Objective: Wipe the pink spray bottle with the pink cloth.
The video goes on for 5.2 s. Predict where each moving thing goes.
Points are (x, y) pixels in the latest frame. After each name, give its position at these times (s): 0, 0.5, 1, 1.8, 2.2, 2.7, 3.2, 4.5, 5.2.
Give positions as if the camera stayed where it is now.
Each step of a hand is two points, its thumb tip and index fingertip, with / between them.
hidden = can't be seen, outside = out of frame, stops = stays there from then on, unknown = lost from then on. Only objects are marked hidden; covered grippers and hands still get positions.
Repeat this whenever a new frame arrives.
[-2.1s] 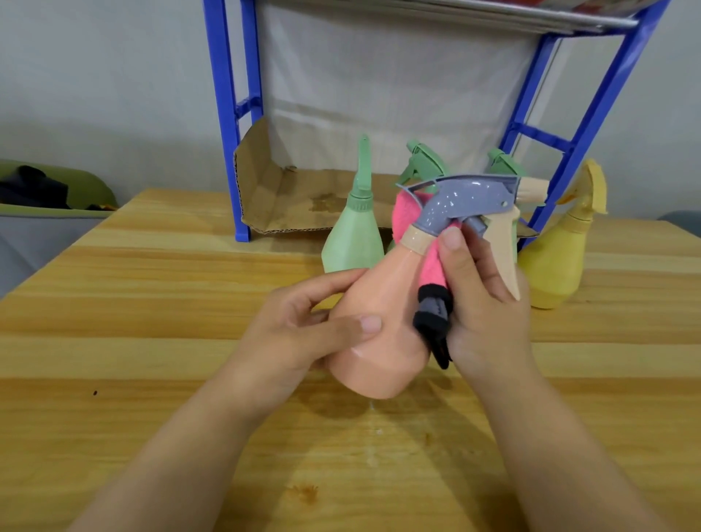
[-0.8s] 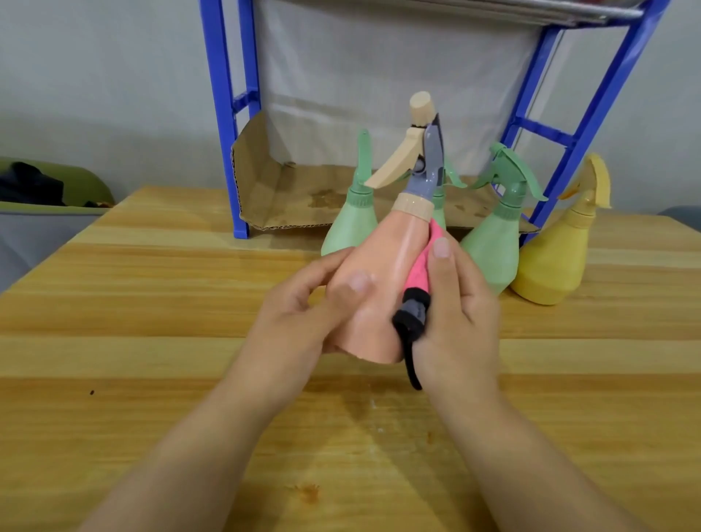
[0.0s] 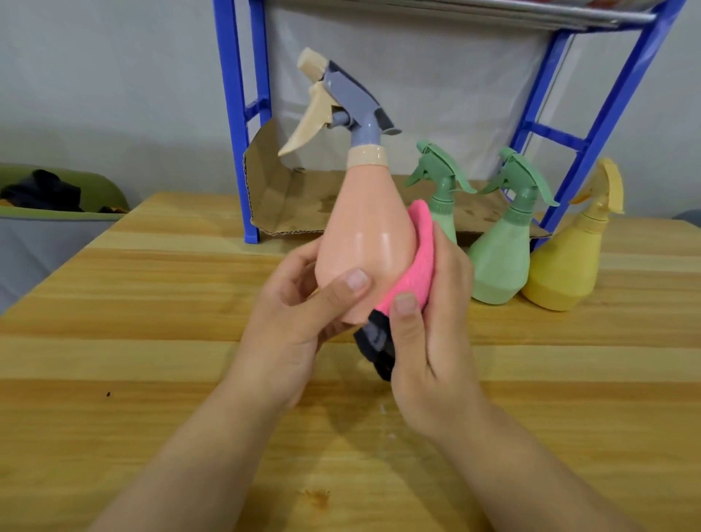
pink spray bottle: (367, 225) (382, 224) (384, 225) (387, 229) (375, 236) (383, 236) (354, 243) (314, 230) (293, 265)
pink cloth with black trim: (410, 283) (426, 291) (448, 294) (434, 296) (431, 287) (429, 278) (452, 293) (382, 354) (392, 322)
left hand: (372, 284)/(355, 240) (384, 286)/(351, 236) (368, 286)/(359, 245) (360, 267)/(369, 231) (377, 292)/(358, 235) (377, 272)/(380, 245) (385, 307)/(376, 247) (369, 286)/(322, 227) (327, 293)/(278, 264)
right hand: (397, 271)/(416, 213) (447, 242)/(410, 216) (461, 256)/(404, 238) (450, 248)/(409, 214) (448, 245)/(392, 212) (434, 252)/(419, 206) (448, 257)/(379, 261) (387, 276)/(339, 293) (389, 278)/(383, 299)

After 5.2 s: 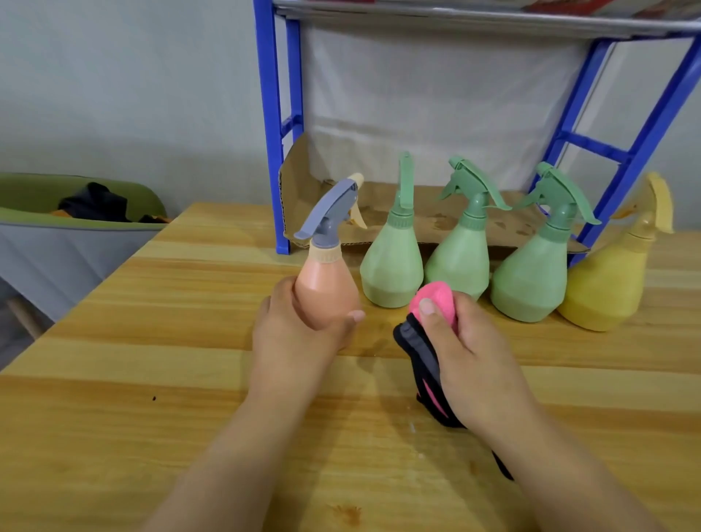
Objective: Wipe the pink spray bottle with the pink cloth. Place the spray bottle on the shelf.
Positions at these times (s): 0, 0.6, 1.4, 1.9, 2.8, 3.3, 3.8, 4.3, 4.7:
pink spray bottle: (326, 280) (332, 274) (327, 256) stops
pink cloth with black trim: (425, 340) (426, 334) (421, 343) (421, 362) (656, 506) (625, 466) stops
green spray bottle: (535, 267) (535, 267) (535, 267) (535, 267) (535, 267) (535, 267) (535, 267) (535, 267) (550, 277)
left hand: (359, 309)/(312, 278) (352, 300)/(306, 283) (348, 310)/(327, 265) (432, 348)/(429, 351) outside outside/(695, 437) (585, 333)/(573, 331) (559, 257)/(532, 217) (579, 238)/(550, 226)
right hand: (424, 297)/(416, 316) (434, 290)/(424, 310) (417, 319)/(447, 276) (451, 346)/(490, 283) outside outside (696, 336)/(697, 329) (619, 235)/(614, 244) (618, 239)/(626, 248)

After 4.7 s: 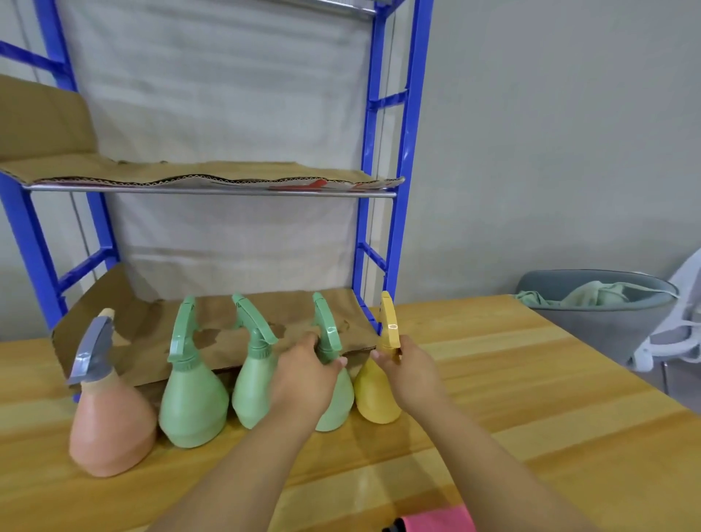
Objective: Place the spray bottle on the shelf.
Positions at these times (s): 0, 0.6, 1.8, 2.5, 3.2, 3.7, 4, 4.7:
yellow spray bottle: (377, 380) (400, 342) (309, 131) (312, 137) stops
green spray bottle: (334, 384) (316, 338) (163, 127) stops
green spray bottle: (192, 394) (192, 394) (192, 394) (192, 394) (192, 394) (192, 394) (201, 394) (218, 410)
green spray bottle: (255, 381) (255, 381) (255, 381) (255, 381) (255, 381) (255, 381) (254, 383) (310, 397)
left hand: (342, 351)/(325, 342) (346, 295)/(324, 286) (172, 84)/(156, 73) (158, 115)/(135, 105) (148, 313)/(129, 320) (180, 392)/(159, 362) (204, 367)/(182, 359) (231, 359)/(205, 372)
right hand: (373, 346)/(382, 351) (395, 290)/(414, 313) (297, 80)/(305, 93) (322, 105)/(344, 113) (273, 277)/(289, 272) (256, 377)/(283, 358) (243, 361)/(261, 341) (295, 355)/(316, 364)

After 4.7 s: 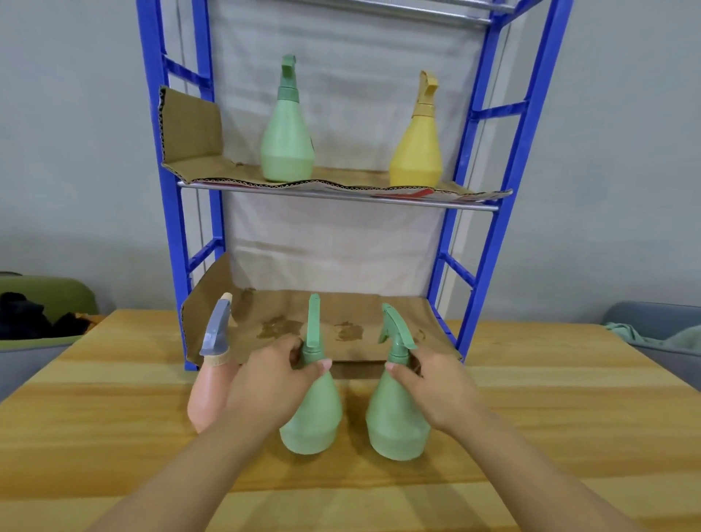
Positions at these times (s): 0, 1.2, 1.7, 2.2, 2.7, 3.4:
pink spray bottle: (212, 384) (212, 384) (212, 384) (212, 384) (216, 389) (249, 381)
green spray bottle: (312, 400) (353, 306) (348, 303) stops
green spray bottle: (396, 404) (417, 307) stops
left hand: (329, 355)/(306, 363) (364, 283)/(349, 282) (345, 322)/(331, 323) (228, 443)/(211, 437) (102, 456)/(84, 451) (143, 425)/(134, 414)
right hand: (385, 360)/(404, 371) (414, 280)/(424, 292) (420, 308)/(441, 317) (334, 426)/(350, 402) (201, 377)/(239, 357) (228, 338)/(254, 336)

